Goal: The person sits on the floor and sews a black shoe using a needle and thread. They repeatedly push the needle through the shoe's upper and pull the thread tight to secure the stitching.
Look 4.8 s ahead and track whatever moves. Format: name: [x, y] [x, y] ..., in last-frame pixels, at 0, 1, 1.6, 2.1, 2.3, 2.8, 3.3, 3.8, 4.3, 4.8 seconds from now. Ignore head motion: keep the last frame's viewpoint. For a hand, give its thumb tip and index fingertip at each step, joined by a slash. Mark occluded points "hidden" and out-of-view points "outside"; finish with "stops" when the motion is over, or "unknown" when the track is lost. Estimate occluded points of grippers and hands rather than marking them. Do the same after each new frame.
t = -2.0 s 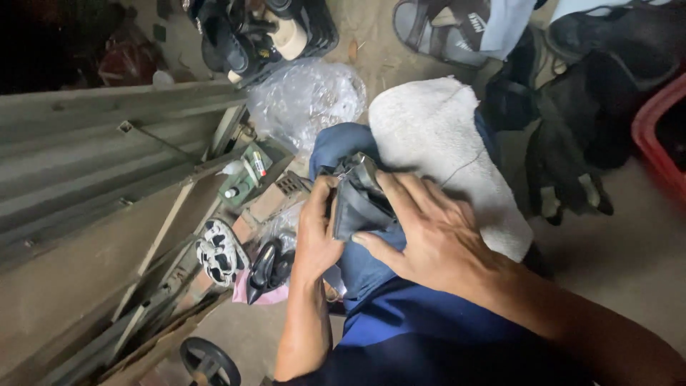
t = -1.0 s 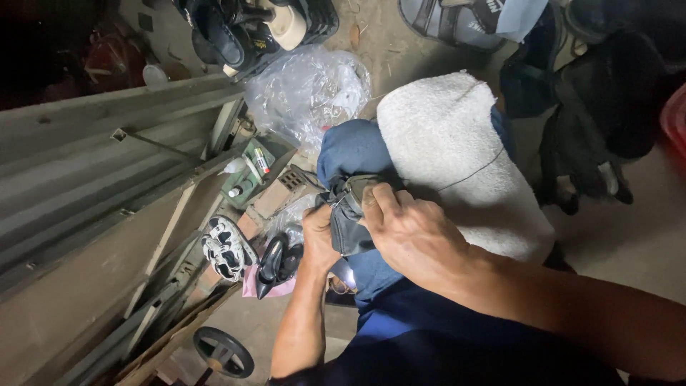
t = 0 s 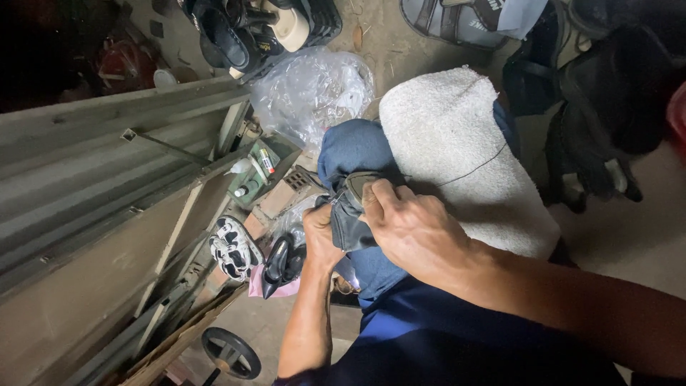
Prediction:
black leather shoe: [353, 211] [386, 187] [405, 177] [401, 179] [393, 178] [386, 188] [370, 198] [379, 203] [384, 207] [384, 197]
sewing awl needle with handle: hidden [367, 178] [387, 165] [388, 162] [385, 160] [375, 166] [333, 192] [352, 192] [367, 191] [371, 179]
thin black thread: [478, 168] [478, 168] [478, 168] [478, 168] [478, 168] [478, 168] [478, 168] [407, 192] [449, 155] [451, 149]
left hand: [359, 215]/[352, 224] [349, 202]/[375, 178] [368, 191]/[391, 172] [364, 184]/[386, 167] [371, 178]/[392, 161] [357, 185]/[377, 169] [327, 204]/[335, 191] [351, 213]/[351, 193] [362, 218]/[367, 199] [361, 196]/[369, 185]
right hand: [378, 207]/[373, 193] [409, 188]/[415, 184] [431, 174]/[431, 175] [425, 175]/[429, 172] [411, 179]/[421, 171] [407, 183]/[418, 176] [511, 130]/[533, 107] [410, 187]/[409, 176] [386, 211]/[411, 194] [391, 200]/[407, 180]

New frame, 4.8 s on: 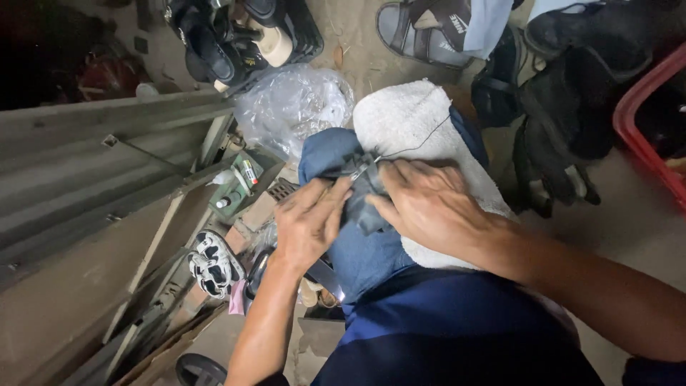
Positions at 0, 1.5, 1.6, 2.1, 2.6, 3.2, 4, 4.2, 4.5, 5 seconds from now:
black leather shoe: [364, 193] [359, 213] [359, 212] [358, 200] [354, 201] [356, 201] [352, 196] [352, 196] [392, 181] [409, 183]
sewing awl needle with handle: [352, 177] [334, 202] [334, 199] [326, 194] [320, 199] [319, 202] [296, 229] [305, 234] [372, 216] [373, 211]
thin black thread: [422, 140] [371, 166] hidden hidden hidden hidden [392, 185] [372, 159] [461, 129] [450, 139]
left hand: [343, 193]/[350, 183] [339, 212]/[328, 224] [342, 208]/[335, 213] [333, 193]/[317, 219] [327, 198]/[309, 226] [338, 199]/[323, 216] [291, 236]/[308, 240] [322, 215]/[326, 228] [390, 211]/[386, 193] [395, 196]/[391, 191]
right hand: [371, 195]/[385, 177] [377, 191]/[362, 183] [382, 194]/[366, 179] [363, 179]/[325, 146] [346, 219]/[318, 174] [350, 219]/[330, 174] [404, 207]/[399, 200] [416, 122]/[446, 164] [540, 51]/[546, 87] [443, 192]/[461, 202]

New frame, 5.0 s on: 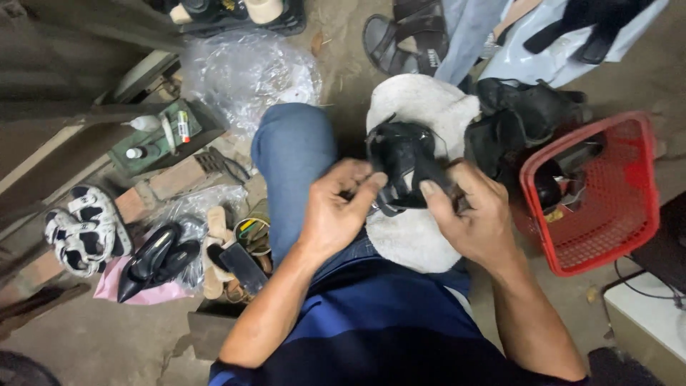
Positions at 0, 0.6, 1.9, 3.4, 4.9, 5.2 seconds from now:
black leather shoe: [405, 165] [425, 171] [392, 160] [395, 166] [402, 148] [393, 157]
sewing awl needle with handle: [354, 189] hidden [370, 203] [308, 212] [381, 174] [365, 178]
left hand: [380, 178]/[376, 172] [413, 195]/[418, 195] [383, 182]/[382, 179] [348, 215]/[347, 212] [395, 163]/[405, 157] [396, 165]/[392, 168]
right hand: [430, 182]/[441, 195] [451, 181]/[446, 198] [418, 169]/[416, 152] [430, 161]/[432, 144] [495, 121]/[506, 145] [557, 124]/[528, 169]

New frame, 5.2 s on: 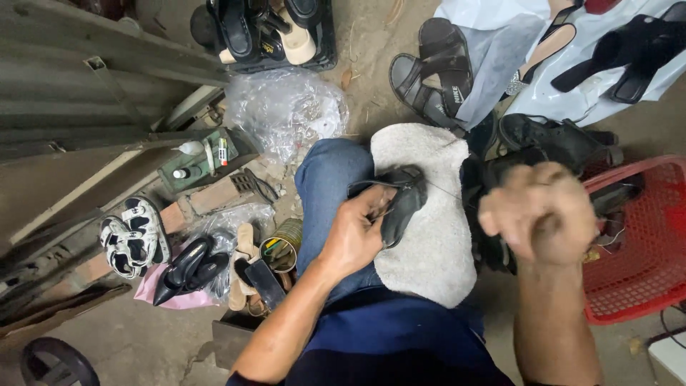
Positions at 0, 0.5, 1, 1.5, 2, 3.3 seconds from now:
black leather shoe: [400, 200] [415, 191] [416, 204] [437, 230] [450, 251] [449, 248]
sewing awl needle with handle: [374, 217] [405, 211] [390, 215] [395, 262] [370, 247] [403, 253]
thin black thread: [446, 191] [429, 212] [422, 205] [416, 199] [409, 192] [409, 192]
left hand: [404, 207]/[401, 209] [410, 199]/[415, 192] [415, 199]/[421, 195] [438, 261]/[447, 258] [392, 245]/[405, 230] [416, 272]/[431, 232]
right hand: [551, 187]/[521, 228] [432, 206]/[447, 212] [387, 269]/[439, 191] [439, 252]/[454, 209] [480, 228]/[476, 204] [481, 223]/[486, 192]

